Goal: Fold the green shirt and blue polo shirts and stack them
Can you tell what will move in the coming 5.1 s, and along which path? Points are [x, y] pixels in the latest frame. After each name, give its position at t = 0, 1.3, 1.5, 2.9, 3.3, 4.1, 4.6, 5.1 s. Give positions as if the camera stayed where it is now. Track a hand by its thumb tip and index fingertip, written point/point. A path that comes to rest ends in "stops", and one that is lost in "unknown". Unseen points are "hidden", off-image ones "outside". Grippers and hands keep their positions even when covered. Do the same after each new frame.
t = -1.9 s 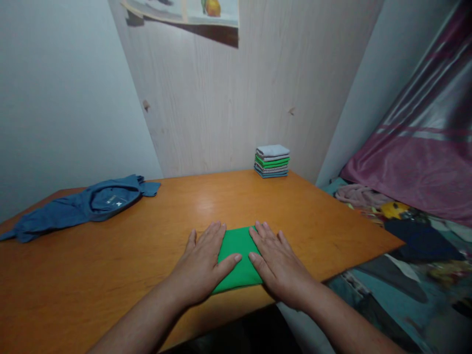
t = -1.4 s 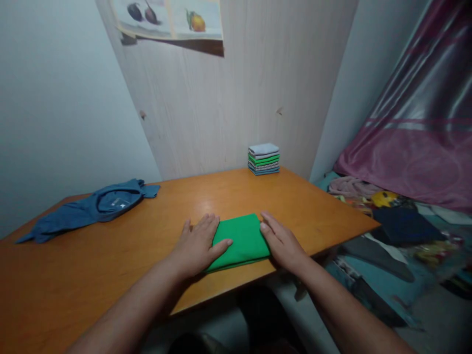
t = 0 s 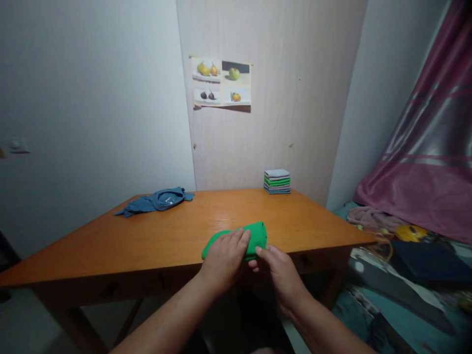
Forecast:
green polo shirt with white lettering: [240, 237] [238, 275] [237, 277] [235, 291] [233, 284] [238, 290] [263, 272] [271, 267]
left hand: [245, 260]/[250, 234] [232, 250]/[235, 238] [231, 253]/[233, 238] [238, 270]/[242, 265] [236, 258]/[239, 254] [255, 263]/[253, 258] [229, 241]/[241, 249] [234, 251]/[240, 246]
right hand: [256, 247]/[256, 258] [254, 250]/[257, 226] [257, 257]/[256, 236] [271, 281]/[265, 279] [264, 265]/[256, 264] [257, 281]/[256, 266] [282, 260]/[271, 248] [287, 246]/[276, 243]

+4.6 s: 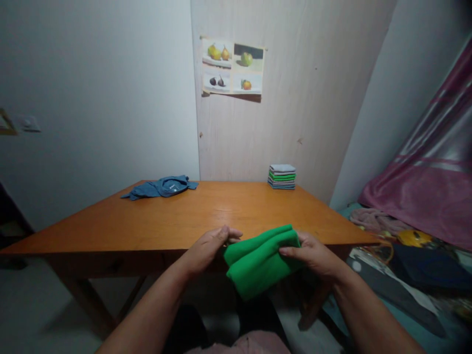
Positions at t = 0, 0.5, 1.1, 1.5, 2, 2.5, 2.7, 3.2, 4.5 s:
green polo shirt with white lettering: [263, 262] [270, 257] [267, 258] [268, 258] [265, 254] [261, 258] [261, 259] [263, 272] [250, 232]
left hand: [231, 229]/[242, 238] [236, 239]/[242, 235] [242, 245]/[249, 242] [249, 256]/[236, 220] [246, 248]/[233, 224] [242, 240]/[239, 235] [240, 239]/[238, 233] [247, 264]/[243, 254] [245, 225]/[249, 223]
right hand: [282, 251]/[272, 239] [288, 239]/[277, 235] [284, 241]/[273, 238] [285, 243]/[275, 238] [283, 245]/[274, 234] [283, 249]/[273, 234] [285, 245]/[275, 237] [281, 250]/[272, 247] [262, 247]/[254, 239]

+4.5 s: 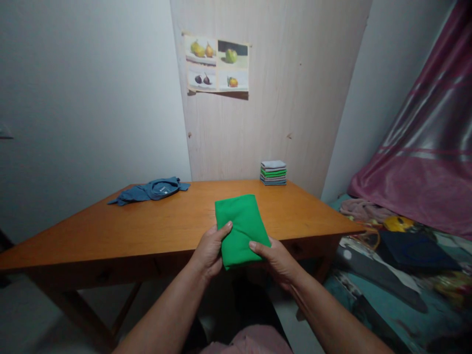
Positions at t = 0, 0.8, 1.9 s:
green polo shirt with white lettering: [241, 230] [242, 230] [248, 222]
left hand: [235, 223]/[240, 220] [223, 217]/[222, 215] [242, 221]/[241, 216]
right hand: [252, 244]/[246, 236] [253, 246]/[247, 235] [255, 227]/[257, 223]

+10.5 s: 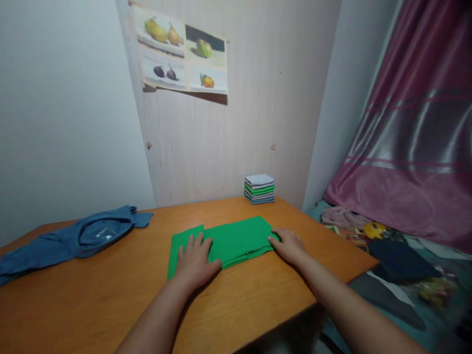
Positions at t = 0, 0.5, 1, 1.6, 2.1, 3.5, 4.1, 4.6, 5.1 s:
green polo shirt with white lettering: [223, 245] [220, 248] [200, 275] [201, 275] [197, 275] [208, 264] [204, 262] [206, 257] [209, 265]
left hand: [217, 262]/[212, 242] [164, 249]/[163, 243] [82, 322]/[80, 305] [156, 329]/[156, 296] [159, 319]/[154, 301] [135, 323]/[136, 317] [103, 246]/[101, 247] [128, 218]/[132, 220] [144, 230]/[137, 224]
right hand: [271, 236]/[272, 230] [276, 237]/[272, 230] [281, 255]/[275, 246] [270, 269]/[265, 253] unknown

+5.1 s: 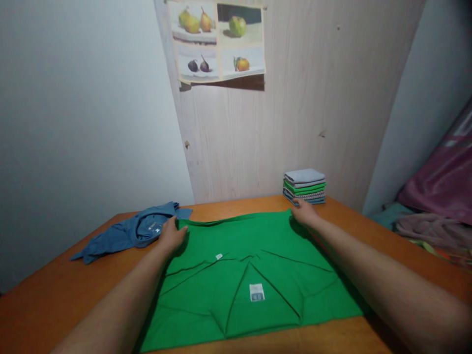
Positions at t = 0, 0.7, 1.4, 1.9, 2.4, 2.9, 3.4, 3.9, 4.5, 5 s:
left hand: [185, 225]/[180, 218] [203, 238]/[201, 234] [199, 308]/[208, 295] [207, 302]/[208, 302] [201, 301]/[206, 286] [190, 236]/[190, 237] [196, 226]/[193, 231] [212, 221]/[209, 217] [230, 232]/[227, 223] [240, 245]/[236, 229]
right hand: [293, 210]/[290, 203] [284, 228]/[280, 223] [312, 301]/[292, 279] [304, 292]/[303, 293] [291, 247]/[290, 250] [276, 208]/[277, 212] [265, 210]/[267, 212] [266, 213]/[270, 215] [271, 222]/[272, 214] [267, 236]/[268, 223]

